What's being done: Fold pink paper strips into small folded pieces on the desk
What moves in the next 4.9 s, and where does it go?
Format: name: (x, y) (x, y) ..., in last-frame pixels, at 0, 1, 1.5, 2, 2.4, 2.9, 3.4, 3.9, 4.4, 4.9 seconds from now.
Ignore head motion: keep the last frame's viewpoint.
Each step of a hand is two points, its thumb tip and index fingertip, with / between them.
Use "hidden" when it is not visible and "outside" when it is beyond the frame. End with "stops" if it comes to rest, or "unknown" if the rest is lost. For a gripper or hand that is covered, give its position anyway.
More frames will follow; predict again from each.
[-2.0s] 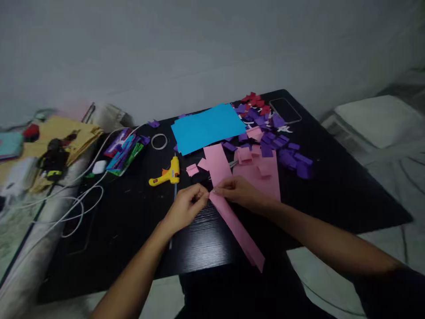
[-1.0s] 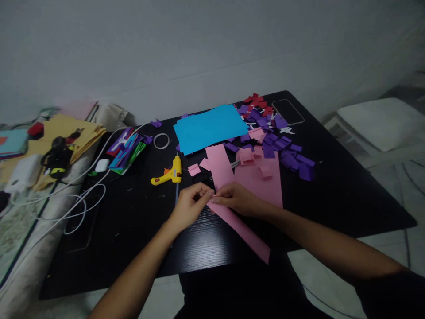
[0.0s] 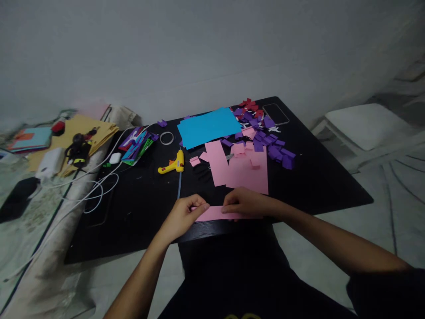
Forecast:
long folded pink paper strip: (222, 213) (222, 227) (223, 227) (223, 227) (222, 227) (224, 227) (225, 228) (223, 226) (228, 226) (222, 227)
left hand: (210, 206)/(207, 211) (216, 241)/(224, 231) (215, 238)/(222, 234) (215, 238)/(222, 234) (215, 238)/(222, 234) (216, 238)/(222, 233) (219, 239)/(222, 233) (220, 239)/(223, 231) (223, 237)/(227, 220) (200, 239)/(205, 225)
right hand: (219, 214)/(229, 217) (235, 235)/(226, 234) (236, 234)/(227, 234) (236, 233)/(228, 234) (236, 234)/(226, 233) (245, 228)/(241, 225) (259, 227)/(253, 222) (234, 242)/(220, 227) (248, 235)/(238, 221) (246, 235)/(238, 222)

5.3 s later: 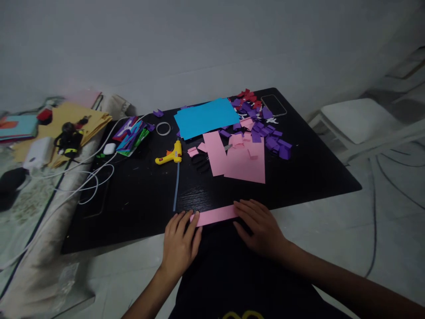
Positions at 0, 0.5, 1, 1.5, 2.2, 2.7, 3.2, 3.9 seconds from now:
long folded pink paper strip: (219, 214) (219, 213) (223, 212) (231, 209) (213, 214) (224, 210) stops
left hand: (196, 227)/(199, 213) (195, 227)/(199, 214) (201, 227)/(198, 208) (230, 226)/(232, 209) (207, 229)/(210, 212) stops
right hand: (237, 220)/(230, 210) (235, 223)/(224, 208) (243, 218)/(236, 205) (244, 216)/(236, 205) (214, 209)/(216, 214) (233, 200)/(238, 210) (257, 194)/(263, 204) (232, 202)/(235, 209)

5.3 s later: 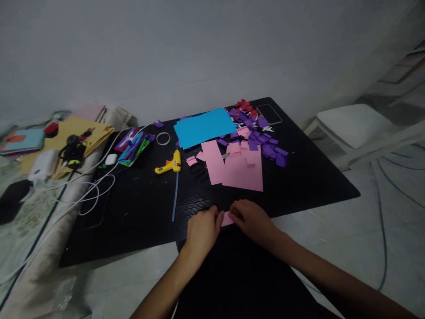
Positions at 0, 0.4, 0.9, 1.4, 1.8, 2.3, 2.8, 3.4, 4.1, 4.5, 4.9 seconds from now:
long folded pink paper strip: (226, 218) (221, 219) (221, 220) (221, 221) (220, 225) (218, 223) (216, 219) (205, 174) (211, 181) stops
left hand: (220, 212)/(216, 219) (204, 216)/(201, 226) (190, 219)/(185, 233) (214, 238)/(221, 227) (209, 236)/(214, 232) (203, 226)/(207, 219) (199, 214)/(200, 210) (194, 155)/(189, 150) (202, 165)/(199, 158) (203, 166)/(201, 160) (201, 165)/(201, 162)
right hand: (231, 213)/(233, 216) (231, 213)/(233, 218) (231, 213)/(233, 217) (230, 228)/(223, 223) (232, 230)/(225, 231) (232, 217)/(227, 216) (230, 213)/(226, 213) (203, 175)/(203, 182) (206, 169)/(201, 176) stops

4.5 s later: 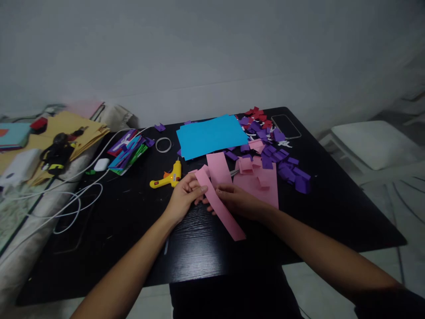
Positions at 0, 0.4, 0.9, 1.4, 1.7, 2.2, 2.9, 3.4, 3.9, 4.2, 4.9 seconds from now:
long folded pink paper strip: (218, 205) (217, 205) (219, 205) (219, 204) (218, 205) (215, 203) (208, 207) (211, 199) (210, 195) stops
left hand: (209, 187)/(206, 177) (207, 185)/(207, 179) (207, 185)/(207, 182) (207, 185)/(206, 183) (205, 183)/(205, 178) (203, 183)/(206, 181) (209, 186)/(209, 183) (213, 189)/(212, 185) (215, 193)/(215, 188) (216, 192)/(215, 189) (219, 197)/(214, 194)
right hand: (214, 191)/(207, 197) (214, 193)/(207, 197) (214, 193)/(209, 195) (214, 193)/(210, 196) (215, 199)/(208, 197) (214, 200)/(210, 197) (208, 210)/(209, 200) (212, 198)/(219, 188) (213, 197)/(219, 190) (213, 196)/(219, 194) (223, 180)/(224, 182)

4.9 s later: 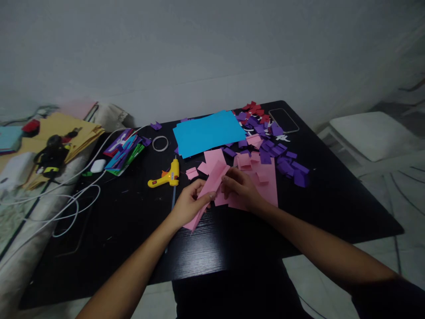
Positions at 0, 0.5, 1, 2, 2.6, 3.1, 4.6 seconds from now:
long folded pink paper strip: (207, 193) (207, 200) (205, 217) (199, 224) (196, 228) (196, 224) (193, 225)
left hand: (218, 194)/(212, 192) (218, 201)/(213, 201) (218, 194)/(214, 198) (217, 190)/(215, 195) (213, 189)/(212, 195) stops
right hand: (221, 177)/(223, 179) (220, 176)/(224, 179) (213, 187)/(219, 190) (214, 189)/(217, 193) (214, 193)/(213, 188) (214, 194)/(213, 189) (214, 196)/(214, 192)

